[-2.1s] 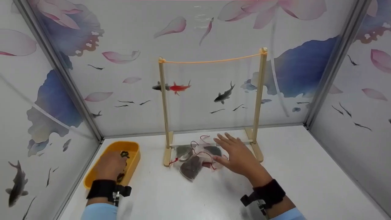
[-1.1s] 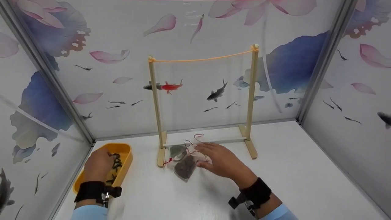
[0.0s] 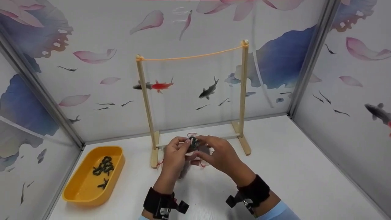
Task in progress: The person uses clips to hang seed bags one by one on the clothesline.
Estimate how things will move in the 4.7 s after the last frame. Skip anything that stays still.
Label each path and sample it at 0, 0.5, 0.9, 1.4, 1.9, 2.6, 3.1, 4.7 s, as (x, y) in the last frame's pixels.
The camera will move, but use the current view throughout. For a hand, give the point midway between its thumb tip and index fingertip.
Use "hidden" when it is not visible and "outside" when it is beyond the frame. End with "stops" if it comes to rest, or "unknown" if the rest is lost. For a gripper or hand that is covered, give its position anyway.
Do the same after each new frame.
mesh bag of black seeds: (203, 149) (203, 149) (203, 149) (197, 145) (168, 97) (165, 91) (167, 91) (169, 97)
dark green clip: (193, 143) (197, 138) (202, 138) (206, 132) (194, 66) (167, 63) (164, 66) (163, 74)
left hand: (194, 141) (189, 144) (186, 153) (188, 139) (163, 86) (161, 70) (162, 71) unknown
right hand: (199, 145) (205, 140) (209, 140) (212, 130) (201, 65) (172, 59) (168, 62) (197, 154)

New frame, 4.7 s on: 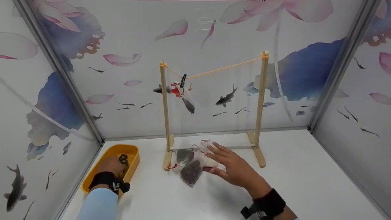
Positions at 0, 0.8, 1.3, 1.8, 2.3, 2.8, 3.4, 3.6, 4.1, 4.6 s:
mesh bag of green seeds: (185, 155) (185, 155) (185, 155) (185, 155) (185, 155) (185, 155) (184, 156) (184, 156) (180, 160) (191, 130)
dark green clip: hidden hidden (164, 132) (217, 142) (220, 146) (227, 140) (223, 146) (223, 146) (226, 145) (225, 103)
right hand: (210, 161) (207, 167) (217, 152) (221, 148) (219, 152) (228, 147) (228, 151) (228, 153) (231, 153) (233, 110)

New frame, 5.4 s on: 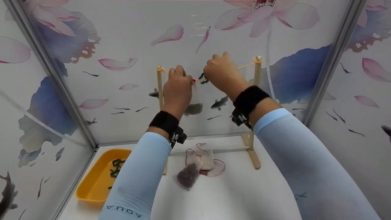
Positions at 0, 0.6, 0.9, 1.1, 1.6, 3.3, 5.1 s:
mesh bag of green seeds: (194, 104) (198, 105) (200, 109) stops
dark green clip: (203, 78) (200, 86) (202, 90) stops
left hand: (194, 83) (198, 86) (198, 92) (198, 94) (167, 125) (126, 176) (187, 143)
right hand: (216, 75) (211, 82) (210, 90) (214, 96) (249, 137) (255, 161) (253, 161)

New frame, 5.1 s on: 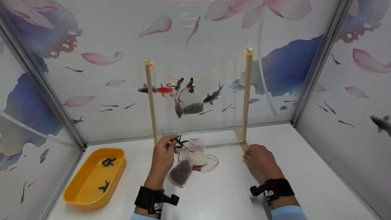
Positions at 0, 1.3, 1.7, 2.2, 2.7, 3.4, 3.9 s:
mesh bag of brown seeds: (181, 172) (181, 172) (182, 172) (182, 171) (169, 145) (161, 96) (166, 96)
dark green clip: (180, 143) (201, 154) (208, 150) (213, 148) (213, 128) (178, 67) (171, 74)
left hand: (179, 139) (203, 149) (197, 159) (186, 156) (167, 134) (159, 81) (163, 80)
right hand: (246, 155) (208, 153) (215, 149) (219, 147) (219, 126) (182, 62) (172, 69)

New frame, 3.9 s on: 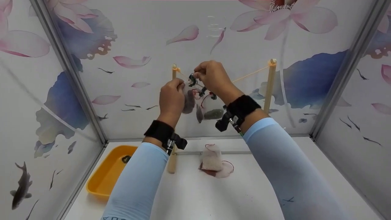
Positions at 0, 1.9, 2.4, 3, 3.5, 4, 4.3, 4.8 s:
dark green clip: (126, 159) (126, 159) (126, 159) (130, 161) (133, 163) (146, 140) (174, 137) (206, 147)
left hand: (188, 85) (152, 146) unknown
right hand: (196, 76) (267, 165) stops

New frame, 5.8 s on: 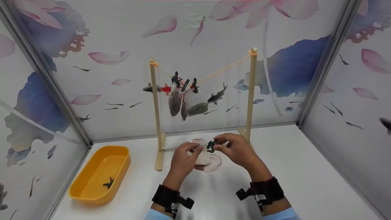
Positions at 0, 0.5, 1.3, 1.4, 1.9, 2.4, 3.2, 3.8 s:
mesh bag of white seeds: (203, 156) (202, 154) (213, 134) (212, 129) (210, 105) stops
dark green clip: (211, 146) (219, 144) (224, 138) (226, 133) (220, 77) (210, 77) (208, 80) (207, 83)
left hand: (205, 146) (197, 145) (211, 129) (211, 122) (208, 98) (206, 94) (206, 93) (201, 114)
right hand: (216, 144) (223, 142) (229, 134) (232, 129) (226, 74) (213, 71) (209, 80) (223, 89)

